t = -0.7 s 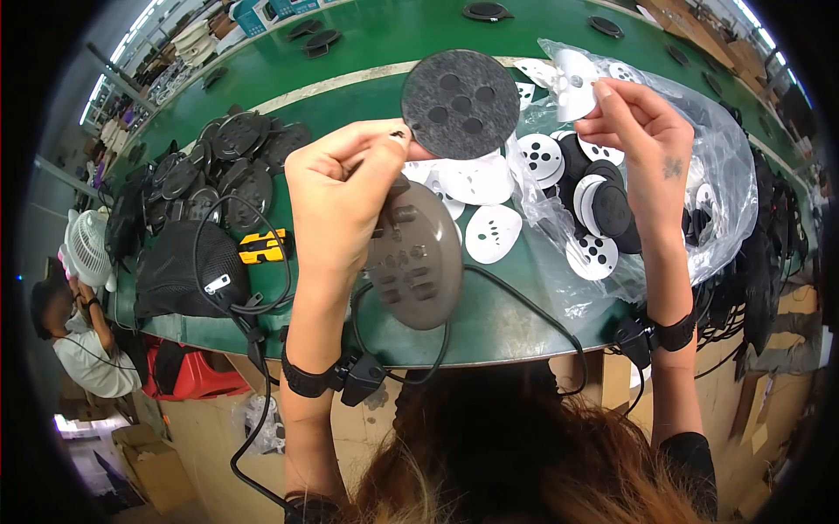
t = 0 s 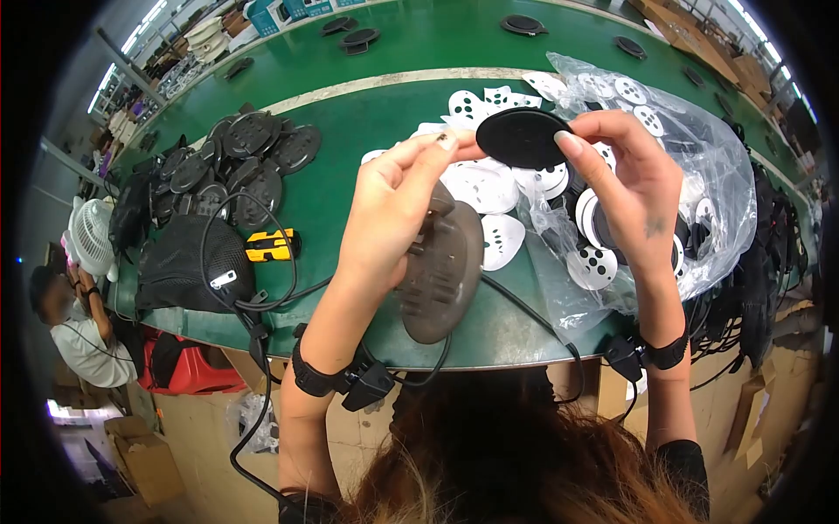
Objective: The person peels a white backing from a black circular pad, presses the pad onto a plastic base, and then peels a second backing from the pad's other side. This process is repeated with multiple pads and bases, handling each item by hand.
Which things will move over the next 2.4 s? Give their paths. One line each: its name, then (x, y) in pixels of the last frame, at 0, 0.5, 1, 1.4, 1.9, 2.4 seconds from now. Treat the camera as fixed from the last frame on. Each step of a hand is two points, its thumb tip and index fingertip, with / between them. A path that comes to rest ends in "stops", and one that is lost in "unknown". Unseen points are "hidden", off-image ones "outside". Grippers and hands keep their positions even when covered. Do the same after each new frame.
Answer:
black circular pad: (524, 138) (537, 130) (520, 130) (573, 101) (563, 137) (595, 127)
translucent gray plastic base: (440, 266) (444, 288) (445, 280) (473, 211) (489, 146) (510, 150)
left hand: (444, 135)/(466, 144) (471, 160)/(499, 162) (473, 154)/(499, 148) (417, 124)/(441, 123) (445, 146)/(452, 113) (448, 152)/(443, 116)
right hand: (564, 151)/(571, 129) (528, 170)/(569, 104) (535, 164)/(560, 111) (594, 121)/(591, 90) (592, 137)/(580, 130) (617, 127)/(590, 117)

